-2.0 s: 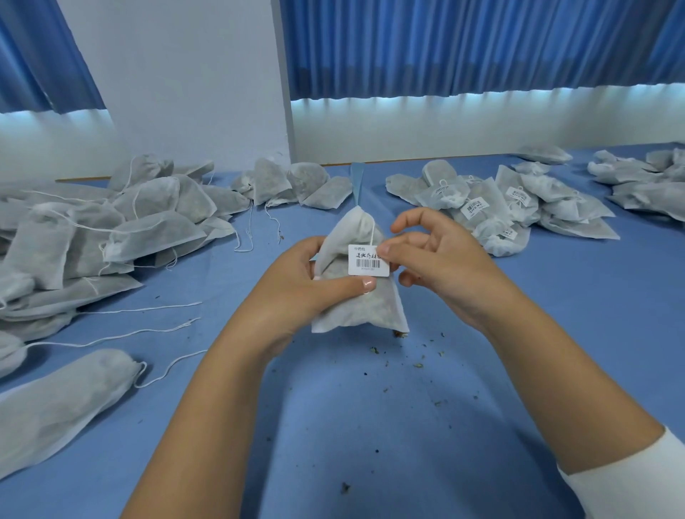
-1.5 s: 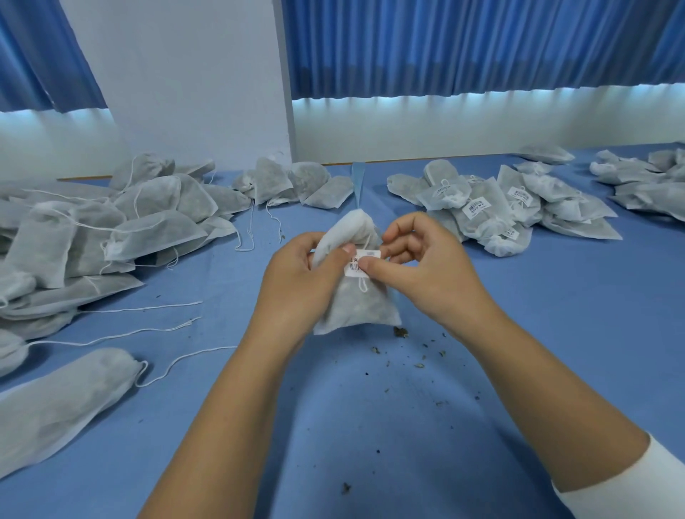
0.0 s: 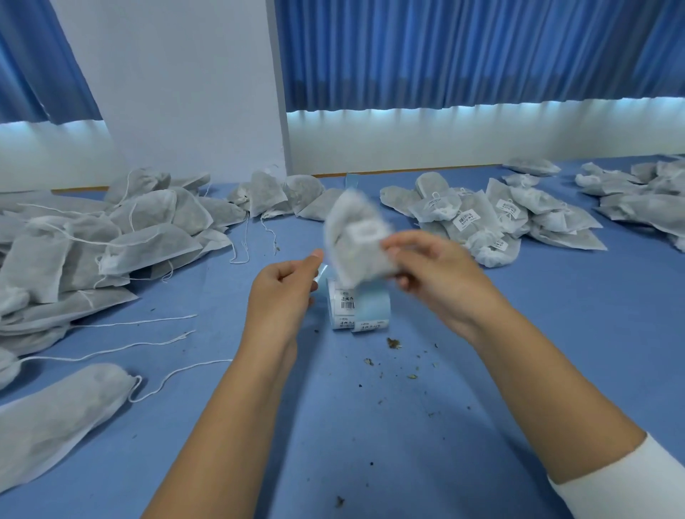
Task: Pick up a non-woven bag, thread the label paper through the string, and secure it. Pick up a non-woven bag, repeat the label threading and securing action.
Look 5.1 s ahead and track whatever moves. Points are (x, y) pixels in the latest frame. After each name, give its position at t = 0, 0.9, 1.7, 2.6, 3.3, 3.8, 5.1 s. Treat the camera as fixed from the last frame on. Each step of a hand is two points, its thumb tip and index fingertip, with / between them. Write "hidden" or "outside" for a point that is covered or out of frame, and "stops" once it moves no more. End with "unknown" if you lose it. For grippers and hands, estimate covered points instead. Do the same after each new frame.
white non-woven drawstring bag: (359, 240) (521, 199) stops
white barcode label: (365, 232) (524, 206) stops
white non-woven drawstring bag: (196, 249) (196, 249) (193, 255) (322, 321) (304, 352) (304, 345) (319, 351)
left hand: (317, 248)/(318, 268) (253, 276)/(263, 284) (224, 278)/(215, 260) (297, 237)/(313, 221) (331, 278)/(344, 298) (314, 250)/(327, 263) (329, 263)/(331, 279)
right hand: (390, 251)/(382, 244) (248, 254)/(248, 262) (231, 247)/(242, 255) (318, 255)/(314, 260) (338, 259)/(336, 263) (357, 244)/(355, 217) (337, 274)/(340, 263)

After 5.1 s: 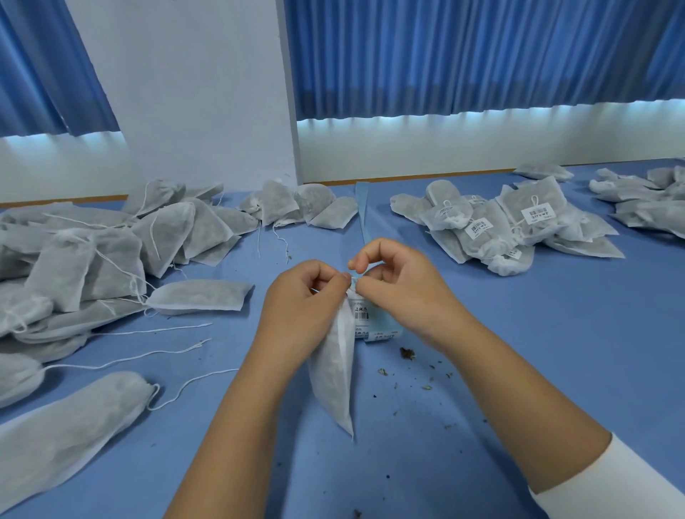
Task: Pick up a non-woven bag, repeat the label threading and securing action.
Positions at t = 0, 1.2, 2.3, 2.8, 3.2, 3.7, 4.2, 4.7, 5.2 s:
white non-woven drawstring bag: (333, 361) (322, 355) (321, 364) (316, 381) (358, 387) (352, 363) (319, 292) (326, 283) (332, 289)
left hand: (343, 273)/(345, 289) (338, 272)/(348, 281) (342, 279)/(364, 293) (352, 273)/(356, 284) (371, 277)/(375, 291) (356, 298)/(379, 292) (289, 254)/(307, 266) (330, 272)/(316, 259) (306, 276)/(319, 277)
right hand: (352, 284)/(355, 274) (349, 284)/(351, 279) (349, 271)/(344, 272) (373, 259)/(369, 265) (386, 260)/(391, 260) (402, 236)/(399, 241) (341, 286)/(340, 283) (347, 287)/(344, 284) (359, 301)/(394, 246)

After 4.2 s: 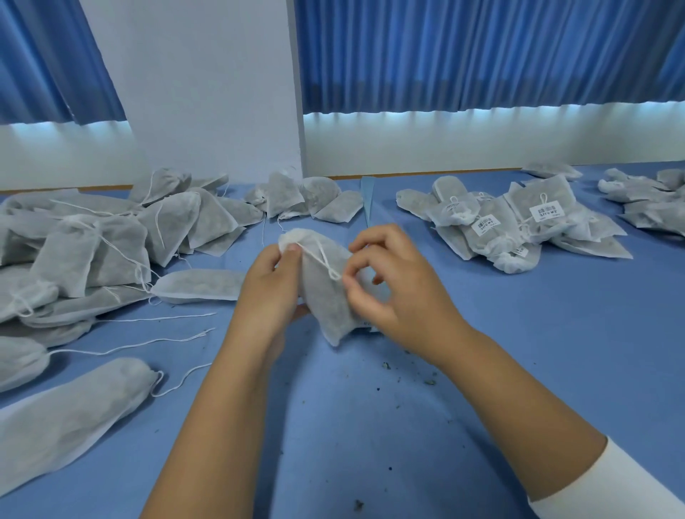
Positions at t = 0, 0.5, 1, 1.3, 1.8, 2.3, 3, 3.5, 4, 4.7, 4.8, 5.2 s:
white non-woven drawstring bag: (324, 284) (332, 275) (336, 281) (333, 281) (331, 287) (331, 288) (337, 285) (336, 287) (334, 289) (354, 251) (354, 251) (353, 262)
white barcode label: hidden hidden hidden hidden hidden (371, 313) (365, 309) (366, 308) (388, 268) (386, 248) (386, 246) (386, 234)
roll of barcode labels on blue backing: (384, 311) (384, 311) (384, 311) (380, 318) (363, 332) (371, 334) stops
left hand: (295, 245)/(312, 257) (336, 264)/(322, 250) (311, 268)/(324, 269) (300, 264)/(312, 271) (305, 275)/(316, 284) (302, 277)/(308, 289) (298, 267)/(307, 278) (299, 272)/(307, 284) (299, 277)/(301, 289) (350, 248)/(341, 250) (353, 253)/(343, 255) (354, 263)/(341, 258)
right hand: (347, 278)/(347, 275) (353, 280)/(349, 276) (364, 294)/(400, 241) (360, 286)/(375, 271) (370, 290)/(367, 265) (378, 301)/(370, 295) (372, 302)/(367, 286) (374, 295)/(370, 292) (398, 262)/(402, 269) (369, 265)/(401, 202) (369, 264)/(400, 201) (403, 231)/(396, 238)

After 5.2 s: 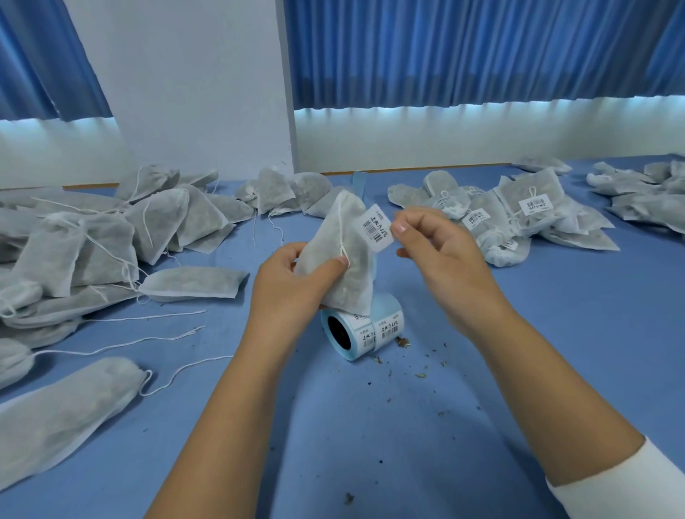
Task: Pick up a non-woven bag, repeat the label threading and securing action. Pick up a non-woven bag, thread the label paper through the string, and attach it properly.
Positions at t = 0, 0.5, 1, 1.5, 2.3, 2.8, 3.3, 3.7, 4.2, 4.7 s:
white non-woven drawstring bag: (342, 257) (356, 275) (361, 277) (360, 266) (405, 207) stops
white barcode label: (375, 228) (365, 258) (363, 262) (357, 252) hidden hidden hidden hidden hidden hidden
white non-woven drawstring bag: (193, 282) (193, 282) (193, 282) (193, 282) (193, 282) (190, 287) (322, 262) (337, 278) (335, 274) (329, 285)
left hand: (344, 258)/(331, 253) (370, 273)/(354, 258) (340, 246)/(342, 270) (334, 237)/(342, 257) (250, 256)/(262, 270) (234, 280)/(236, 279) (278, 228)/(267, 261) (301, 243)/(300, 271) (362, 279)/(348, 233) (360, 276)/(362, 286)
right hand: (392, 225)/(385, 232) (375, 249)/(374, 253) (359, 258)/(374, 232) (361, 254)/(374, 222) (406, 237)/(405, 194) (384, 261)/(368, 244) (368, 274)/(370, 220) (364, 278)/(354, 247) (362, 282)/(353, 245) (369, 254)/(361, 256)

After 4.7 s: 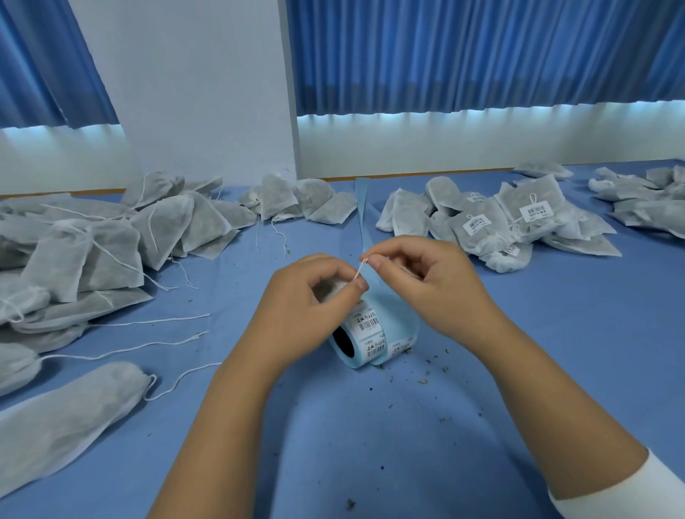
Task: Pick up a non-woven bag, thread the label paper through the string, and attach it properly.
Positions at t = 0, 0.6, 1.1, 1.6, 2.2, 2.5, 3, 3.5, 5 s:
white non-woven drawstring bag: (331, 292) (315, 334) (327, 339) (330, 354) (329, 349) (329, 348) (331, 354) (331, 354) (323, 354)
left hand: (361, 282)/(364, 293) (334, 265)/(354, 265) (333, 256)/(353, 243) (363, 279)/(377, 295) (348, 264)/(358, 277) (344, 269)/(352, 276) (353, 275)/(357, 290) (364, 275)/(360, 290) (345, 266)/(365, 284)
right hand: (371, 261)/(362, 263) (349, 282)/(338, 282) (350, 289)/(340, 297) (362, 267)/(357, 259) (352, 278)/(357, 255) (353, 281)/(358, 266) (362, 280)/(368, 260) (360, 282)/(363, 271) (362, 263)/(358, 266)

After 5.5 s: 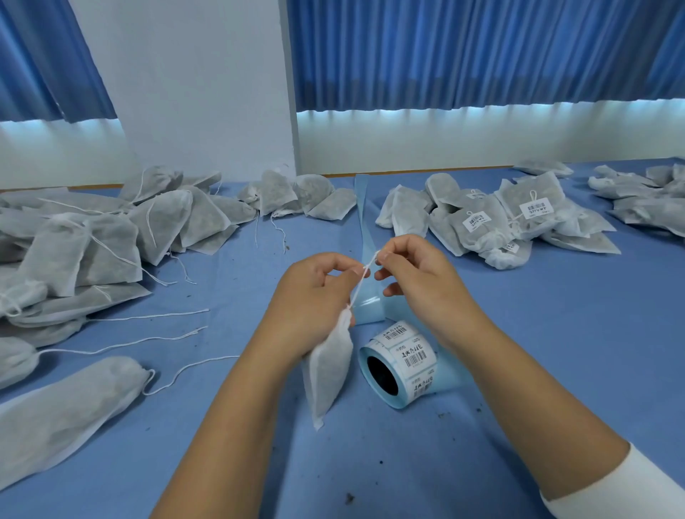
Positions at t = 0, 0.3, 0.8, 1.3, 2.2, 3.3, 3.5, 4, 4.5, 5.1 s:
white non-woven drawstring bag: (329, 366) (346, 373) (348, 339) (324, 294) (345, 279) (364, 264) (343, 262) (339, 264) (343, 265) (332, 264)
roll of barcode labels on blue backing: (399, 365) (399, 365) (399, 365) (399, 365) (399, 365) (375, 336) (363, 327) stops
left hand: (356, 268)/(366, 278) (374, 269)/(384, 283) (354, 290)/(354, 300) (290, 237)/(283, 270) (324, 251)/(325, 274) (351, 249)/(332, 256) (322, 247)/(309, 263) (317, 248)/(308, 265) (319, 251)/(311, 267) (311, 260)/(311, 277)
right hand: (379, 253)/(377, 257) (396, 255)/(391, 257) (419, 231)/(415, 233) (338, 281)/(333, 281) (415, 313)/(402, 300) (398, 322)/(395, 295) (393, 374)/(379, 332) (389, 385)/(380, 332) (390, 319)/(386, 308) (351, 294)/(386, 257)

